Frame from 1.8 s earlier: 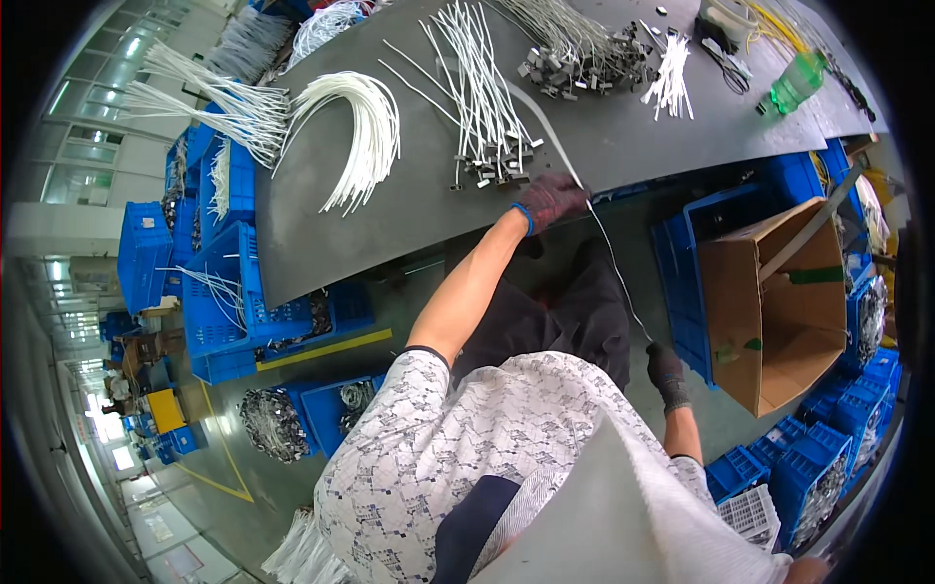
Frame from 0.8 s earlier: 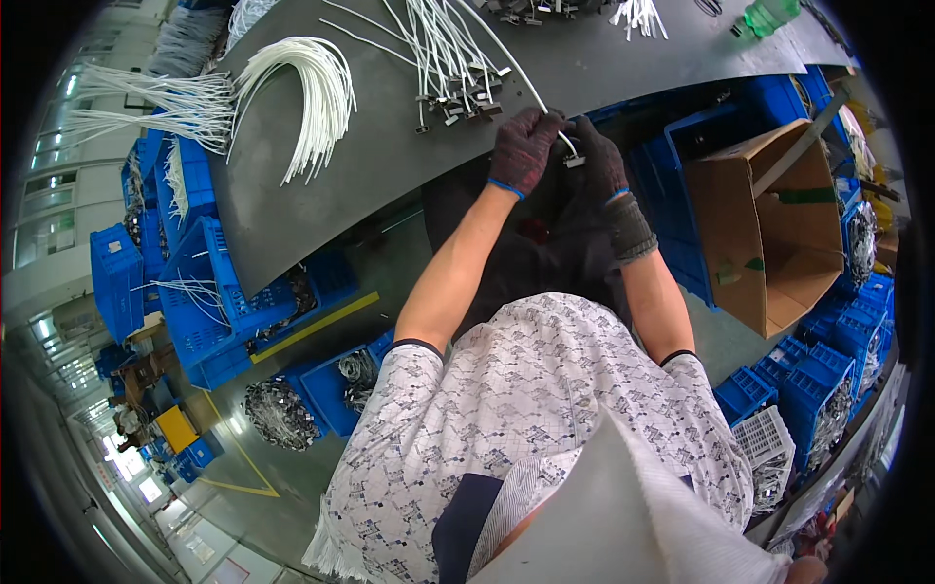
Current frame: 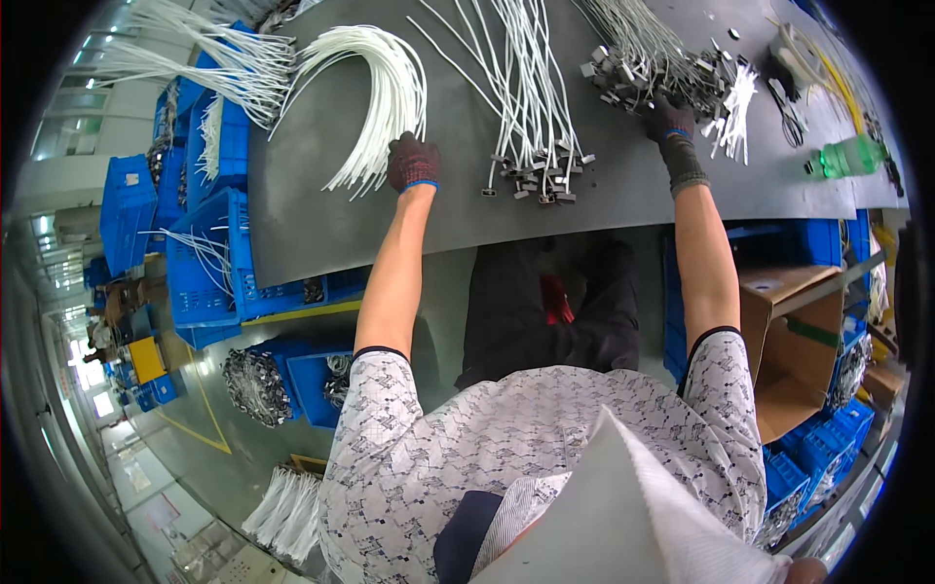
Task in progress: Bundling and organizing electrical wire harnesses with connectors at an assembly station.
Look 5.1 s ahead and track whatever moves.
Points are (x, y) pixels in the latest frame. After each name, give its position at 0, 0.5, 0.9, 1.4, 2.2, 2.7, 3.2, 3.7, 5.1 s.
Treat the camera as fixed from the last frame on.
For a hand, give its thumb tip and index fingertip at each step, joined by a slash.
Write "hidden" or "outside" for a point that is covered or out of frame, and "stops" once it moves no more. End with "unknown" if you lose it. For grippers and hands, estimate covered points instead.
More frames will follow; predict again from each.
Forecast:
thin wire with metal connector: hidden (632, 126) (639, 195) (635, 219) (619, 256) (609, 264) (625, 266) (641, 297) (583, 272)
white sleeve tube: hidden (379, 98) (375, 103) (497, 62) (470, 54) (565, 8) (553, 21) (598, 89) (574, 144)
left hand: (420, 149)/(403, 149) (393, 181)/(390, 184) (415, 211)/(419, 207) (602, 189)/(602, 186) (584, 126)/(582, 125) (539, 122)/(547, 124) (580, 131)/(592, 130) (637, 235)/(637, 237) (585, 246)/(585, 236)
right hand: (635, 98)/(644, 98) (622, 174)/(626, 164) (638, 301)/(642, 302) (640, 351)/(639, 353) (641, 354)/(640, 356) (641, 367)/(640, 365) (637, 377)/(637, 373) (649, 363)/(650, 361) (590, 263)/(600, 236)

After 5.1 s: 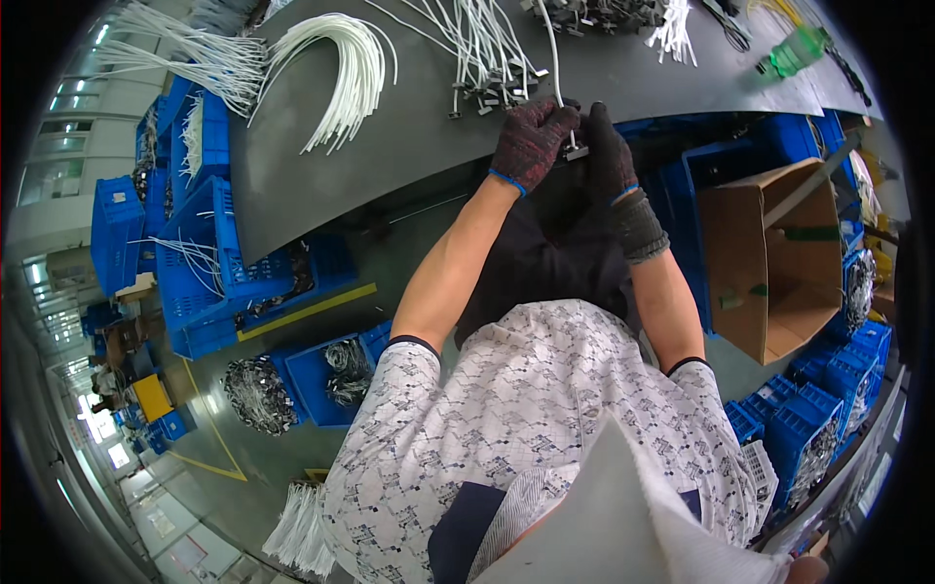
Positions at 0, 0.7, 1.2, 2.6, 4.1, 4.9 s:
thin wire with metal connector: (574, 146) (539, 79) stops
white sleeve tube: (552, 44) (513, 38) stops
left hand: (572, 118)/(572, 115) (425, 82)/(418, 74) (424, 91)/(423, 75) (424, 87)/(418, 72) (415, 92)/(416, 76) (411, 96)/(414, 80)
right hand: (581, 140)/(587, 113) (611, 66)/(616, 62) (625, 80)/(625, 72) (632, 74)/(637, 73) stops

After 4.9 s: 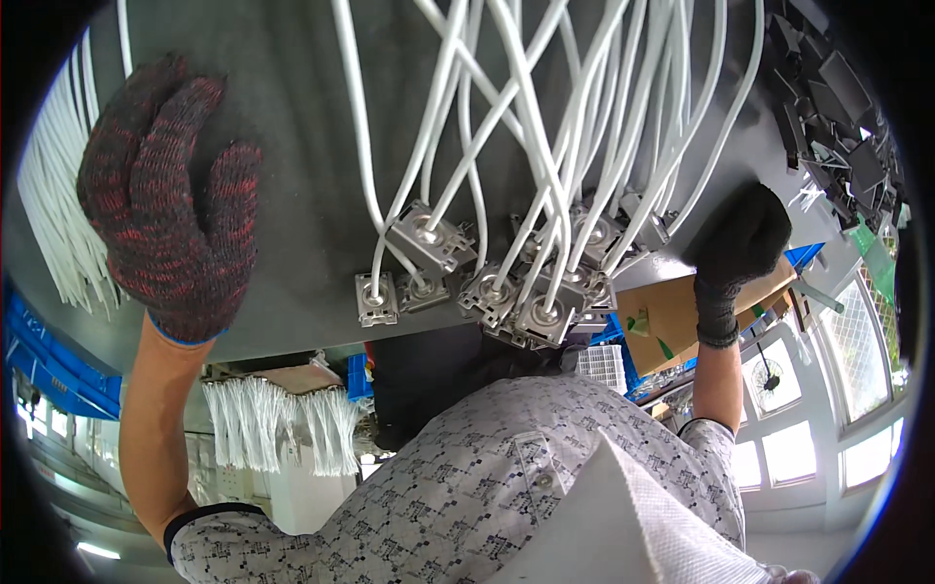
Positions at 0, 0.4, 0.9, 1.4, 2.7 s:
left hand: (210, 140)/(204, 80) (238, 146)/(207, 88) (230, 144)/(204, 87) (229, 142)/(202, 87) (685, 189)/(747, 179)
right hand: (756, 203)/(760, 196) (752, 203)/(757, 192) (745, 203)/(756, 189) (741, 200)/(752, 188) (567, 296)/(599, 259)

